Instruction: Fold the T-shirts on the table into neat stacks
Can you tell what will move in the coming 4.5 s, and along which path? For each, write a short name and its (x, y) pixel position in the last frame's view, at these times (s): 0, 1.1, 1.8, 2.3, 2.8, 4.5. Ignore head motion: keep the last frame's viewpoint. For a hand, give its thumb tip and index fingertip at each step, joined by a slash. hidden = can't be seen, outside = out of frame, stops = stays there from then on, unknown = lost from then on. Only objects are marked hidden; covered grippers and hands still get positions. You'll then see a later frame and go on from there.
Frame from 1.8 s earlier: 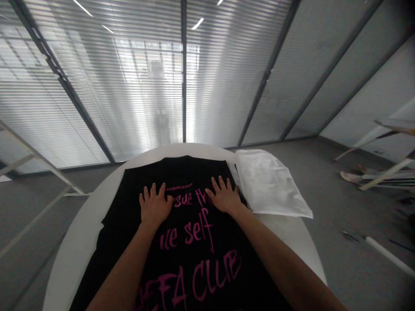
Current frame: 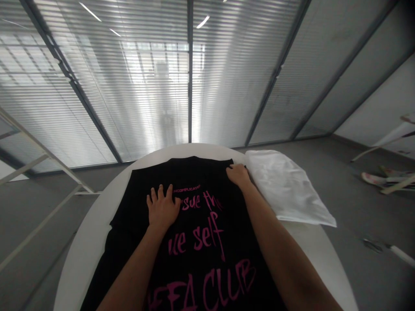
black T-shirt with pink lettering: (188, 235) (192, 232) (189, 226) (190, 231) (188, 232) (153, 241)
left hand: (176, 198)/(171, 185) (186, 172)/(192, 177) (199, 169)/(198, 174) (197, 167)/(198, 172) (195, 165)/(196, 170) unknown
right hand: (228, 168)/(229, 169) (215, 171)/(211, 169) (210, 191)/(207, 190) (234, 207)/(231, 206) (235, 213)/(229, 204) (171, 213)/(168, 211)

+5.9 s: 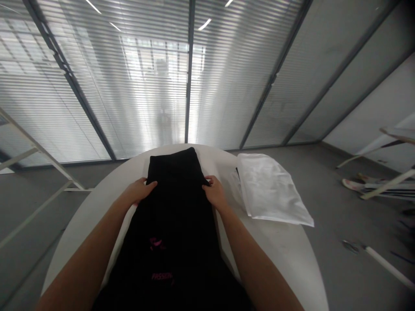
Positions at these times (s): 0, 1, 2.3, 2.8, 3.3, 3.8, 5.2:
black T-shirt with pink lettering: (172, 235) (180, 232) (183, 236) (184, 244) (188, 254) (183, 258) (188, 277)
left hand: (157, 182)/(149, 180) (162, 175)/(158, 172) (161, 202)/(157, 190) (148, 249)/(146, 233) (147, 268)/(146, 243) (133, 263)/(139, 252) outside

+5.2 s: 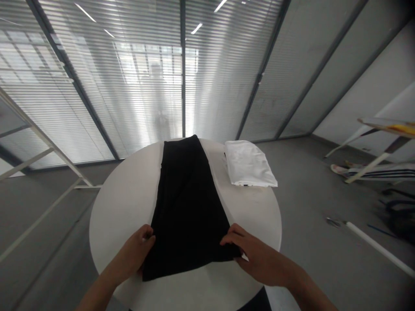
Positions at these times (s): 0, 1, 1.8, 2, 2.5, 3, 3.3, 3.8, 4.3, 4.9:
black T-shirt with pink lettering: (187, 212) (187, 212) (189, 220) (188, 219) (189, 216) (191, 211) (190, 204) (190, 204) (190, 202) (190, 197)
left hand: (156, 235)/(155, 238) (162, 187)/(161, 190) (163, 194)/(161, 196) (165, 196)/(160, 201) (164, 189)/(163, 191) (167, 173)/(164, 178) (169, 165)/(166, 166) (166, 166)/(164, 164) (168, 164)/(167, 161) (170, 155)/(169, 153)
right hand: (244, 260)/(222, 247) (246, 267)/(229, 267) (224, 223)/(215, 206) (226, 229)/(219, 219) (212, 194)/(213, 190) (209, 172)/(214, 180) (204, 160)/(205, 159) (203, 164)/(201, 162) (204, 162)/(205, 160) (202, 150)/(201, 150)

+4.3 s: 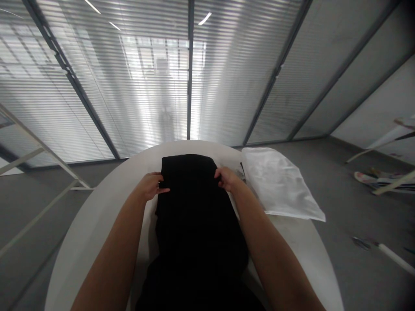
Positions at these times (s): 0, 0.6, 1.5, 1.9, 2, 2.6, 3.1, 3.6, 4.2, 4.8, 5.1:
left hand: (168, 179)/(166, 175) (170, 169)/(169, 165) (159, 173)/(157, 173) (158, 171)/(156, 171) (158, 170)/(155, 170) (157, 167)/(157, 166) (153, 166)/(153, 165) (154, 176)/(155, 177) (156, 172)/(159, 174) (159, 178)/(161, 174) (177, 176)/(174, 170)
right hand: (215, 175)/(216, 173) (213, 161)/(212, 160) (227, 166)/(229, 166) (229, 160)/(229, 164) (226, 157)/(226, 163) (222, 157)/(223, 155) (223, 155)/(220, 153) (216, 162)/(217, 166) (212, 162)/(213, 167) (215, 182)/(215, 174) (203, 168)/(204, 160)

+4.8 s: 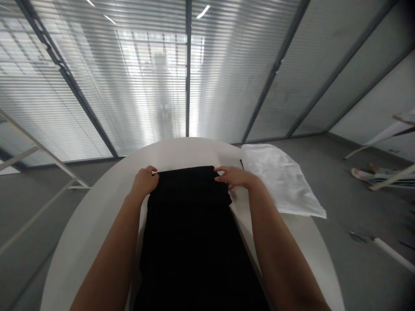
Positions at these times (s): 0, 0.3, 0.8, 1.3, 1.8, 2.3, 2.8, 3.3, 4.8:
left hand: (158, 176)/(159, 172) (176, 174)/(172, 168) (165, 174)/(155, 177) (162, 181)/(155, 181) (163, 177)/(156, 173) (160, 171)/(154, 168) (160, 166)/(153, 158) (157, 170)/(155, 163) (147, 194)/(160, 191)
right hand: (215, 179)/(214, 172) (202, 166)/(203, 157) (208, 169)/(214, 165) (213, 165)/(215, 161) (206, 171)/(211, 170) (213, 160)/(215, 156) (218, 153)/(220, 150) (223, 153)/(221, 151) (231, 183)/(220, 186)

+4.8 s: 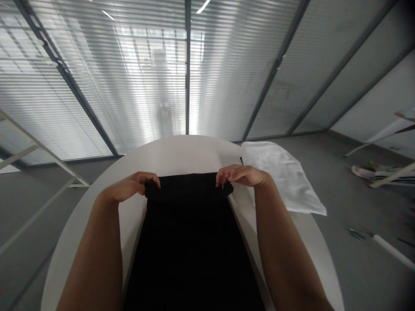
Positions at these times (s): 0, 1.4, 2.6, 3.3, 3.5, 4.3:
black T-shirt with pink lettering: (191, 242) (192, 245) (192, 244) (191, 254) (190, 254) (192, 246)
left hand: (146, 192)/(158, 189) (179, 177)/(176, 169) (153, 201)/(149, 188) (151, 212)/(146, 187) (147, 211)/(150, 191) (148, 205)/(149, 196)
right hand: (230, 181)/(220, 184) (201, 170)/(197, 167) (216, 200)/(226, 183) (233, 209)/(227, 184) (234, 213)/(224, 194) (233, 207)/(228, 198)

